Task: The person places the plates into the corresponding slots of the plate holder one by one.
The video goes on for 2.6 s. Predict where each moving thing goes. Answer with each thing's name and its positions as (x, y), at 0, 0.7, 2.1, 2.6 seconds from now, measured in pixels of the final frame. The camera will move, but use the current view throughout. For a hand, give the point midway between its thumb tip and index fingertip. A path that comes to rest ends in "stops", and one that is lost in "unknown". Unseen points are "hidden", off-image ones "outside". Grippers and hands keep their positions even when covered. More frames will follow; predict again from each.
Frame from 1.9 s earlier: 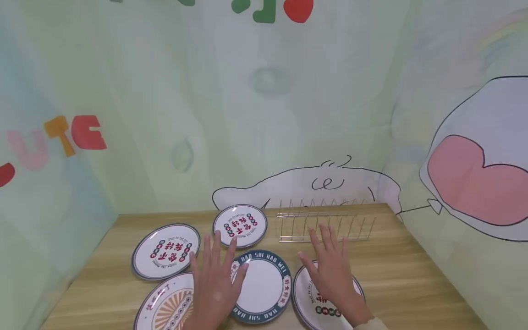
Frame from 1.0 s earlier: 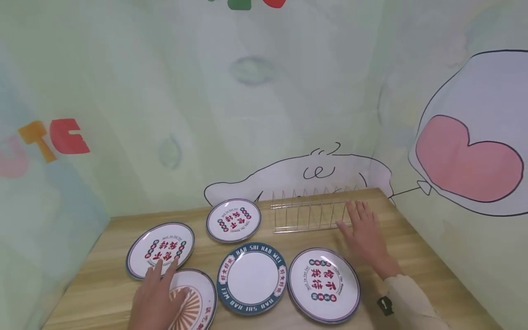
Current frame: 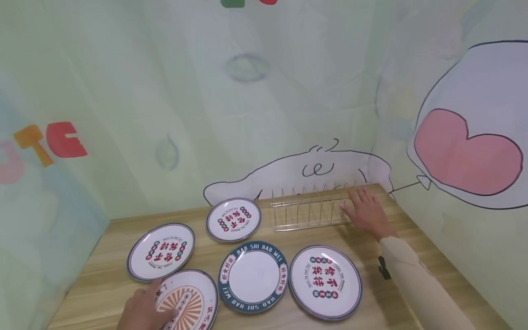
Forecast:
white plate with orange sunburst: (180, 307) (178, 308) (219, 236) (254, 201)
left hand: (162, 293) (151, 291) (190, 207) (229, 177)

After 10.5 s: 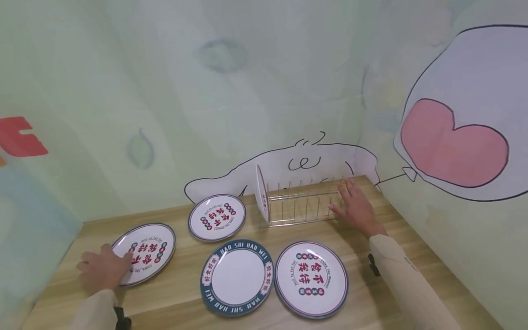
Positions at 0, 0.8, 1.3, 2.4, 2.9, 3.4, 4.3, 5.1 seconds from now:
white plate with red characters: (139, 254) (140, 253) (141, 251) (139, 242) (139, 238) (141, 229) (151, 212) (163, 197)
left hand: (111, 250) (107, 251) (107, 243) (105, 225) (106, 221) (108, 213) (117, 195) (127, 178)

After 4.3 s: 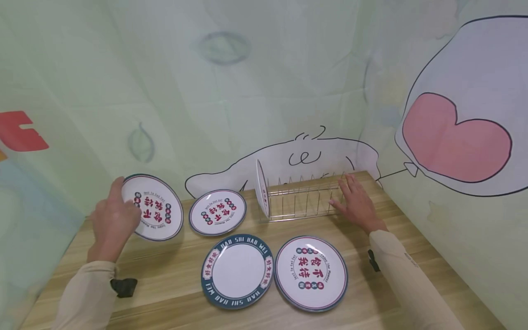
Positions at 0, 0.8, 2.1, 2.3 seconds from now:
white plate with red characters: (152, 207) (163, 192) (196, 170) (201, 167)
left hand: (117, 190) (127, 173) (161, 148) (166, 144)

